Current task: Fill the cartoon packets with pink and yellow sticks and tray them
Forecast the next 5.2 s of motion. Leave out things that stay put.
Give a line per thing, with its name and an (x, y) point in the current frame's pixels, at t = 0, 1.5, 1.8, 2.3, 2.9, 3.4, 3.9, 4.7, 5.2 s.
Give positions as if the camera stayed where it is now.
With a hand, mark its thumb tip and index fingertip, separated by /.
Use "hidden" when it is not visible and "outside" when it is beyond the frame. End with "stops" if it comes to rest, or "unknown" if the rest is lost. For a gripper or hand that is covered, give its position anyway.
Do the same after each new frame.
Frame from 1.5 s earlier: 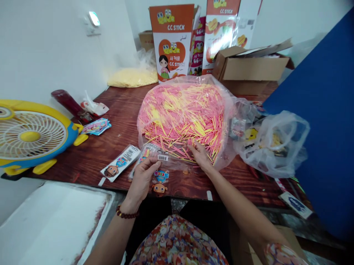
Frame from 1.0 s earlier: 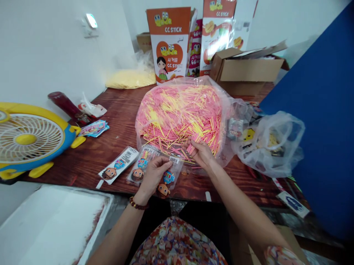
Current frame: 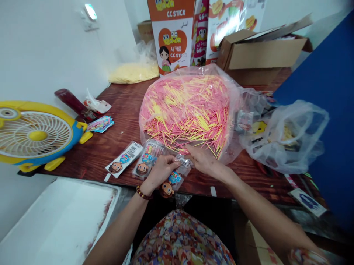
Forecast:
clear cartoon packet: (176, 177) (181, 156) (181, 150) (169, 146) (169, 149) (171, 150) (144, 156) (147, 158) (147, 158)
bunch of pink and yellow sticks: (186, 152) (183, 148) (181, 145) (170, 142) (169, 144) (171, 148) (146, 151) (150, 153) (150, 153)
left hand: (181, 162)/(177, 169) (181, 148)/(182, 149) (176, 143)/(179, 141) (163, 139)/(166, 135) (167, 144)/(168, 141) (171, 147)/(172, 149) (142, 149)/(141, 152) (128, 150)/(126, 147) (127, 153)/(124, 151)
right hand: (185, 156)/(183, 156) (186, 131)/(176, 135) (185, 119)/(175, 127) (197, 105)/(191, 114) (172, 133)/(175, 138) (170, 144)/(175, 147) (183, 142)/(182, 144) (223, 136)/(220, 135) (220, 134)/(217, 135)

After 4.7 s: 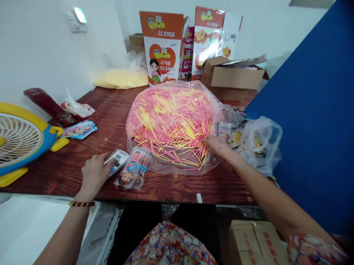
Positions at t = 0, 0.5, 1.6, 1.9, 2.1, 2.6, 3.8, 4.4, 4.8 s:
clear cartoon packet: (114, 162) (114, 162) hidden hidden (105, 165) (102, 164) (108, 165) (138, 184) (146, 186)
right hand: (207, 144)/(204, 144) (204, 142)/(202, 143) (181, 145)/(181, 145) (180, 147)/(180, 146) (180, 149)/(180, 146) (189, 139)/(188, 140) (190, 156)/(187, 157) (190, 142)/(192, 145) (184, 150)/(183, 149)

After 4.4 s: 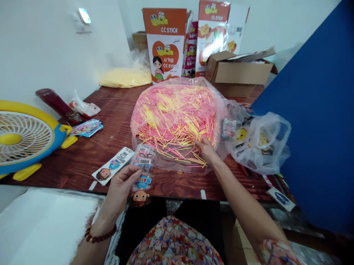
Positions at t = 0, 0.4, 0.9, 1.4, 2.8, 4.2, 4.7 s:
clear cartoon packet: (143, 179) (150, 181) (152, 183) (159, 178) (164, 181) (171, 174) (167, 165)
bunch of pink and yellow sticks: hidden hidden (192, 147) (194, 146) (188, 145) (181, 152) (169, 159)
left hand: (142, 171)/(139, 171) (150, 172)/(147, 171) (152, 172)/(150, 172) (163, 166)/(159, 169) (168, 167)/(165, 170) (172, 165)/(174, 165) (165, 157)/(168, 156)
right hand: (194, 139)/(196, 141) (187, 147)/(187, 146) (188, 148)/(188, 150) (192, 143)/(191, 143) (182, 146)/(182, 146) (176, 149)/(172, 150) (175, 152)/(170, 146)

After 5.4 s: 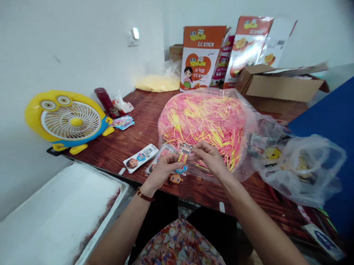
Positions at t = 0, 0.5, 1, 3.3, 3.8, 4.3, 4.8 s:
clear cartoon packet: (181, 163) (165, 178) (163, 159) stops
clear cartoon packet: hidden hidden (137, 156) hidden hidden hidden (154, 157)
bunch of pink and yellow sticks: (182, 159) (168, 170) (166, 153) stops
left hand: (186, 163)/(185, 162) (168, 173)/(169, 172) (154, 158)/(153, 152) unknown
right hand: (191, 149)/(194, 151) (172, 162)/(177, 163) (189, 148)/(187, 150) (204, 155)/(202, 155) (193, 154)/(190, 154) (193, 155)/(190, 155) (205, 151)/(205, 151)

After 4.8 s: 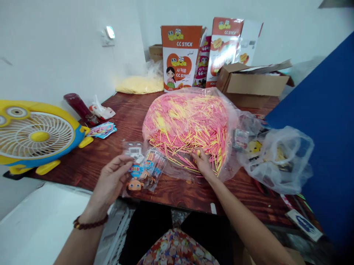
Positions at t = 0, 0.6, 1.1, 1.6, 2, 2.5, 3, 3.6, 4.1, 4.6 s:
clear cartoon packet: (134, 168) (168, 190) (173, 190) (173, 188) (174, 189) (180, 185) (180, 179) (181, 173) (170, 170) (166, 176)
bunch of pink and yellow sticks: (197, 153) (198, 155) (194, 157) (185, 161) (186, 163) (200, 154) (190, 160) (184, 164) (175, 161) (174, 164)
left hand: (133, 163)/(130, 160) (168, 179)/(164, 180) (174, 176)/(171, 179) (177, 174)/(174, 179) (177, 176)/(174, 183) (177, 178)/(179, 183) (177, 173)/(180, 174) (181, 162)/(182, 163) (173, 157)/(175, 155) (171, 157)/(173, 157)
right hand: (192, 152)/(193, 151) (194, 154)/(192, 152) (190, 156)/(188, 157) (184, 164)/(186, 169) (184, 167)/(187, 172) (201, 148)/(197, 148) (187, 156)/(182, 154) (187, 150)/(179, 145) (180, 142)/(181, 145) (176, 145)/(172, 151)

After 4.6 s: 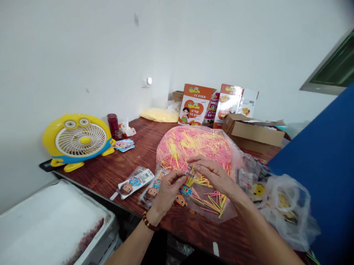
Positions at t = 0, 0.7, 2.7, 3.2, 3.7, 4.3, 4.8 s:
clear cartoon packet: (186, 187) (189, 188) (203, 189) (204, 187) (198, 208) (160, 187) (160, 187)
bunch of pink and yellow sticks: (189, 182) (191, 183) (203, 192) (205, 191) (198, 203) (162, 181) (162, 181)
left hand: (187, 176)/(188, 178) (191, 183)/(190, 180) unknown
right hand: (194, 166)/(190, 171) (192, 169)/(193, 175) (201, 195)/(200, 191) (203, 199)/(204, 198) (199, 205)/(200, 205) (167, 181)/(168, 186) (171, 193)/(171, 189)

